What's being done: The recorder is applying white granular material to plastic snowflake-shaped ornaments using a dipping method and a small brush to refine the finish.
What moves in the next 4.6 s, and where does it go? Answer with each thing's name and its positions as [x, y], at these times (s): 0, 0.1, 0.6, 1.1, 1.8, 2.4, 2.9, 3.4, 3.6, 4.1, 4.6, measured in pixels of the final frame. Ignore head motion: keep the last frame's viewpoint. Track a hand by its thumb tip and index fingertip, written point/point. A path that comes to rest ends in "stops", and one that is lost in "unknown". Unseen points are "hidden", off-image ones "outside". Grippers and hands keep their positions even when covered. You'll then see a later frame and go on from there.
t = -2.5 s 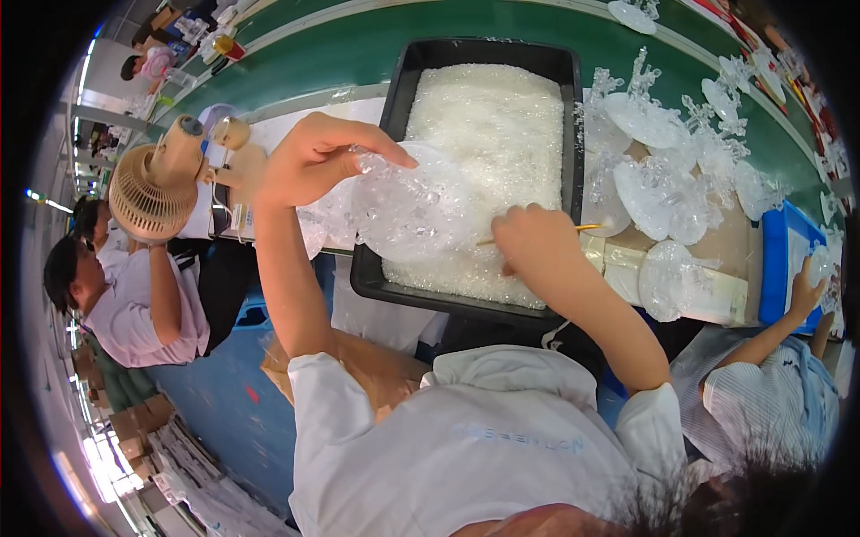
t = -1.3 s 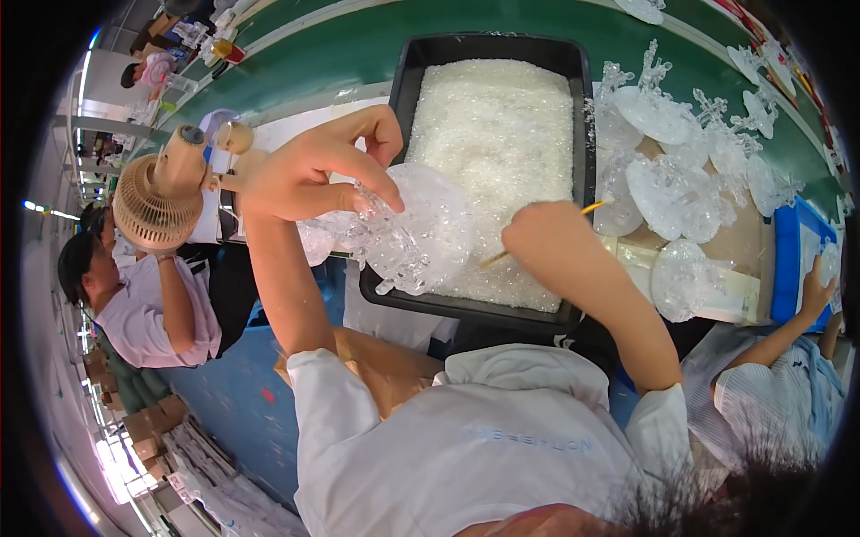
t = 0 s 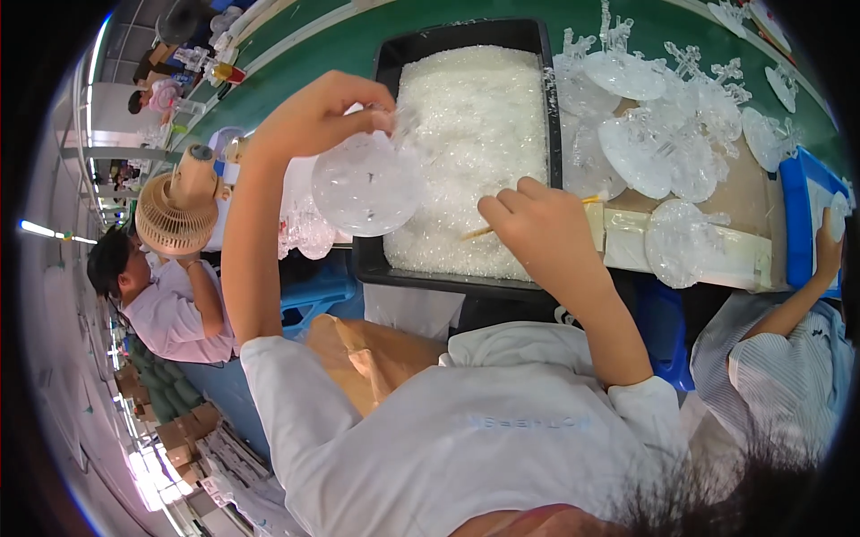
small yellow-handled brush: [532, 217] [531, 221] [537, 236] [542, 243] [534, 249] [542, 247] [562, 262] [585, 222] [558, 210] [539, 197] [520, 220]
clear plastic ornament with round base: [365, 183] [370, 188] [386, 205] [377, 152] [364, 47] [422, 20] stops
clear plastic ornament with round base: [309, 234] [309, 234] [309, 234] [309, 234] [309, 234] [299, 233] [238, 248] [363, 152] [411, 128] [403, 107] [422, 128]
left hand: [387, 128]/[385, 122] [368, 131]/[370, 126] [336, 161]/[354, 153] [331, 80]/[347, 81] [340, 55]/[332, 61] [290, 239]/[276, 229] [222, 224]/[227, 222] [323, 121]/[312, 116] [378, 108]/[358, 101] [377, 134]/[377, 125] [380, 179]/[392, 171]
right hand: [506, 225]/[509, 220] [503, 231]/[505, 225] [495, 234]/[518, 241] [510, 251]/[509, 245] [497, 251]/[501, 251] [515, 242]/[486, 224] [537, 239]/[517, 215] [629, 275]/[629, 221] [590, 238]/[586, 201] [555, 198]/[541, 185] [523, 223]/[514, 210]

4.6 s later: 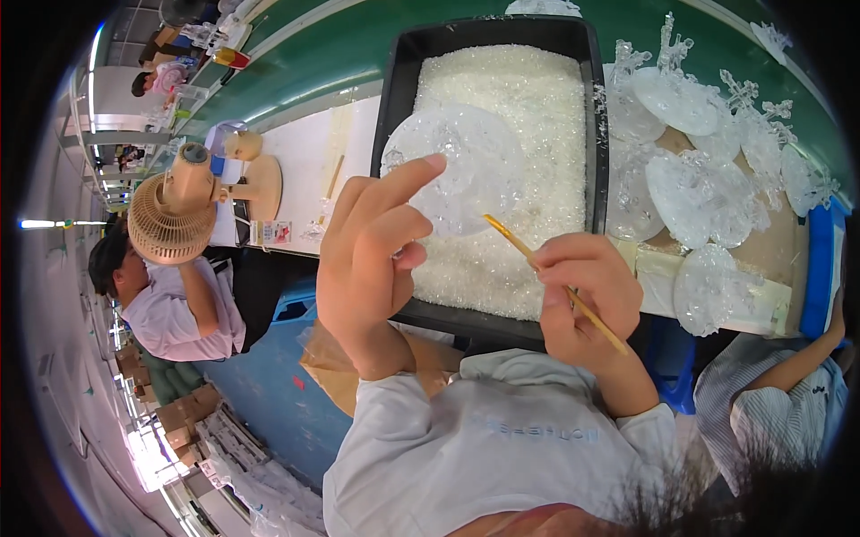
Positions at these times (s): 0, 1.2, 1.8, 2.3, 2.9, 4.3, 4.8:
small yellow-handled brush: [556, 279] [543, 281] [544, 280] [537, 281] [529, 287] [615, 303] [596, 256]
clear plastic ornament with round base: [453, 169] [471, 173] [478, 177] [486, 193] [482, 202] [462, 200] [472, 231]
left hand: [395, 218]/[411, 219] [429, 232]/[414, 227] [386, 218]/[399, 215] [411, 214]/[402, 217] [400, 227]/[395, 196] [426, 240]/[410, 236] [418, 300]/[396, 292]
right hand: [559, 280]/[552, 269] [545, 286]/[540, 278] [545, 281]/[539, 274] [538, 282]/[530, 276] [534, 287]/[526, 279] [620, 351]/[635, 331] [606, 214]/[611, 201]

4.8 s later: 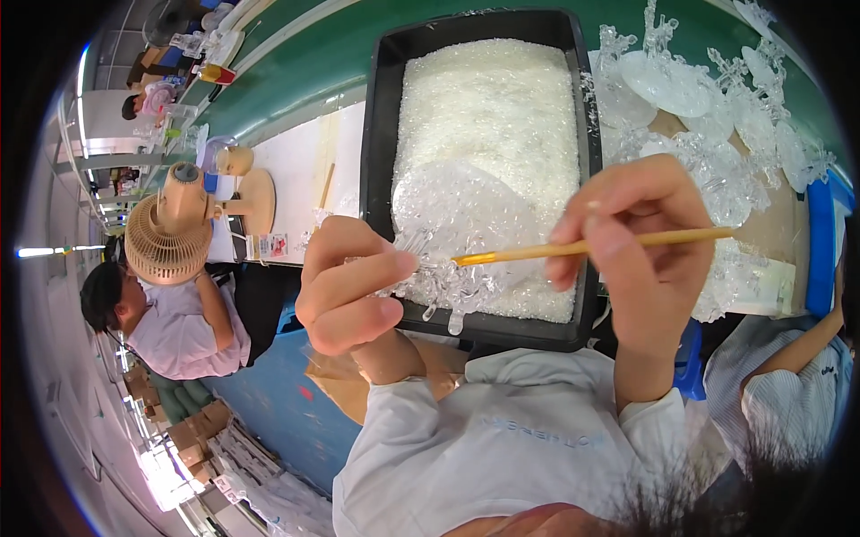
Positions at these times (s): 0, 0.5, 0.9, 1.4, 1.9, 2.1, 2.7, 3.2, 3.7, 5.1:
small yellow-handled brush: [591, 247] [635, 266] [582, 308] [565, 311] [558, 308] [559, 313] [549, 322] [562, 301] [545, 309] [567, 311]
clear plastic ornament with round base: [461, 231] [452, 229] [443, 225] [447, 225] [449, 224] [448, 223] [441, 223] [437, 222] [443, 221] [106, 248]
left hand: [411, 305]/[388, 299] [391, 268]/[366, 281] [337, 250]/[356, 235] [339, 226]/[343, 199] [338, 217]/[340, 192] [335, 214]/[339, 190] [320, 212]/[325, 188] [311, 214]/[315, 187] [336, 216]/[338, 191] outside/[285, 2]
right hand: [598, 203]/[602, 189] [679, 274]/[690, 250] [598, 321]/[605, 305] [570, 312]/[571, 305] [558, 314]/[561, 307] [549, 331]/[560, 315] [551, 318]/[550, 321] [569, 296]/[569, 297] [549, 297]/[547, 303] [571, 309]/[568, 310]

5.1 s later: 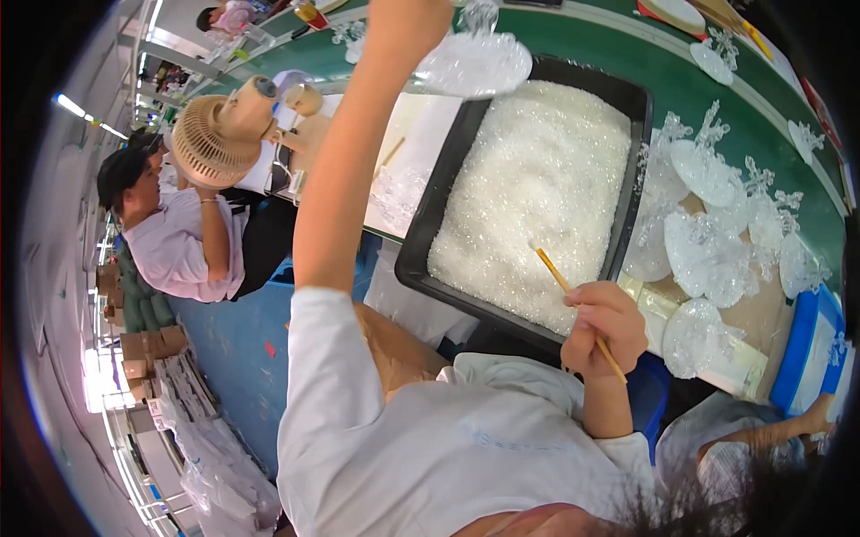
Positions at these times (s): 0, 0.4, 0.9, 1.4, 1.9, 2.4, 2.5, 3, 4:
small yellow-handled brush: [580, 311] [552, 301] [553, 315] [548, 216] [580, 190] [589, 240] [567, 254] [610, 184] [615, 268]
clear plastic ornament with round base: [473, 62] [454, 17] [512, 30] stops
clear plastic ornament with round base: [355, 46] [355, 46] [351, 41] [359, 36] [391, 161] [396, 222] [389, 227] [383, 265] [441, 243]
left hand: outside [462, 3]/outside [360, 30]/[348, 20] [348, 2]/[344, 3] [422, 60]/[422, 52] [447, 96]/[447, 88] [459, 96]/[457, 88] [475, 114]/[475, 105] [476, 161]/[487, 153]
right hand: [583, 311]/[583, 310] [552, 299]/[544, 292] [551, 316]/[543, 290] [508, 220]/[502, 188] [540, 193]/[539, 184] [533, 263]/[531, 208] [522, 277]/[512, 231] [549, 185]/[556, 153] [565, 285]/[572, 245]

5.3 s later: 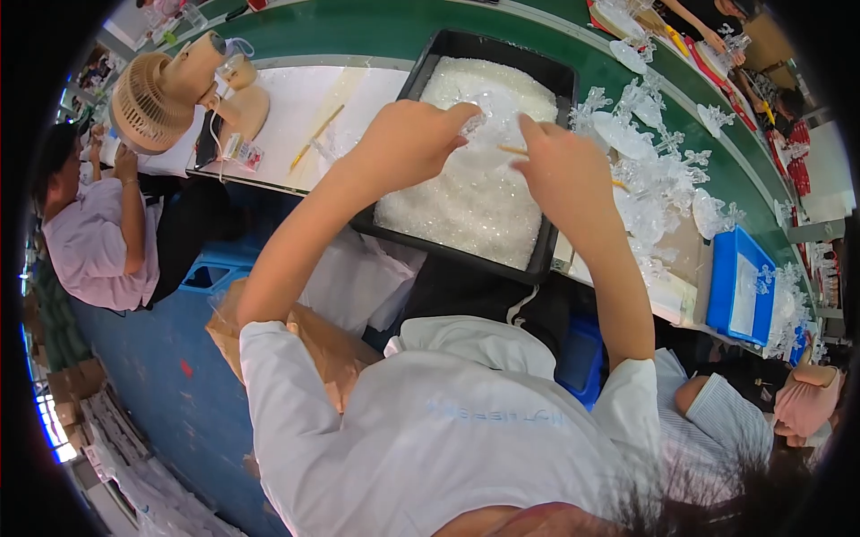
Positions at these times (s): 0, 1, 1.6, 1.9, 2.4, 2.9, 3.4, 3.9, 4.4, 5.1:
small yellow-handled brush: [564, 166] [507, 223] [521, 225] [544, 177] [560, 160] [565, 144] [572, 161] [568, 208] [543, 200] [540, 180]
clear plastic ornament with round base: [486, 124] [474, 111] [482, 126] [475, 123] [481, 133] [501, 122] [496, 103] [491, 121] [497, 118] [487, 114]
left hand: [456, 139]/[468, 113] [425, 136]/[435, 132] [414, 136]/[419, 128] [405, 139]/[413, 128] [389, 142]/[421, 120] [435, 149]/[463, 134] [419, 121]/[420, 100] [420, 143]/[429, 127] [421, 126]/[436, 117] [410, 118]/[426, 108]
right hand: [517, 170]/[525, 151] [489, 242]/[486, 229] [496, 247]/[494, 229] [506, 183]/[507, 156] [511, 136]/[529, 117] [547, 117]/[538, 112] [550, 129]/[551, 113] [547, 162]/[531, 96] [541, 134]/[535, 81] [532, 161]/[522, 93]

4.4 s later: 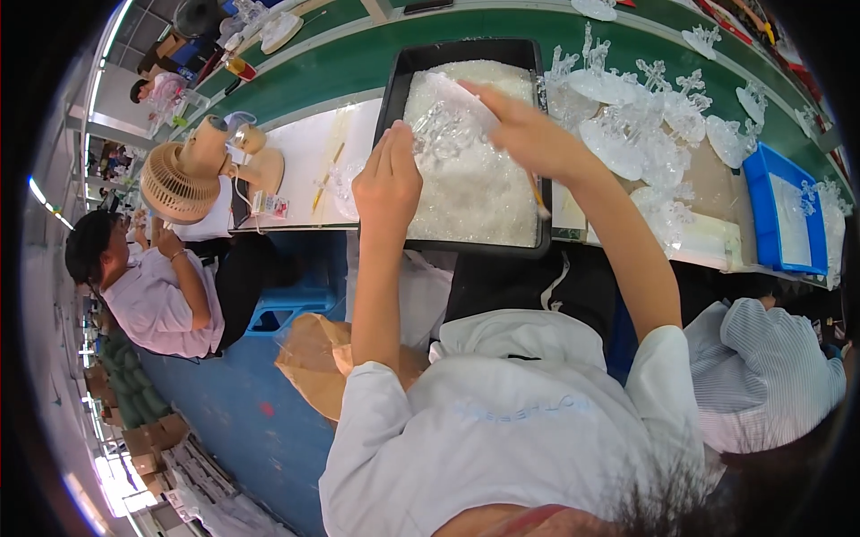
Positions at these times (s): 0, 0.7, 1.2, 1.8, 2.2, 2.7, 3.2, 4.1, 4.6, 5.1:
small yellow-handled brush: [529, 175] [513, 157] [533, 136] [526, 139] [599, 165] [535, 165] [501, 175] [499, 163] [520, 176] [527, 178]
clear plastic ornament with round base: [458, 114] [448, 114] [456, 106] [438, 108] [447, 113] [444, 108] [446, 107] [453, 111] [446, 122] [445, 125]
left hand: [395, 144]/[402, 132] [382, 141]/[390, 128] [386, 134]/[393, 123] [368, 131]/[374, 119] [398, 100]/[383, 98] [416, 113]/[406, 111] [415, 124]/[401, 121] [415, 124]/[401, 120] [409, 121]/[391, 121] [402, 122]/[382, 122]
right hand: [502, 113]/[481, 67] [496, 141]/[467, 83] [506, 143]/[479, 71] [511, 135]/[475, 57] [622, 137]/[589, 144] [526, 165]/[526, 154] [499, 185]/[496, 161] [506, 173]/[498, 155] [511, 181]/[507, 163] [515, 179]/[514, 162]

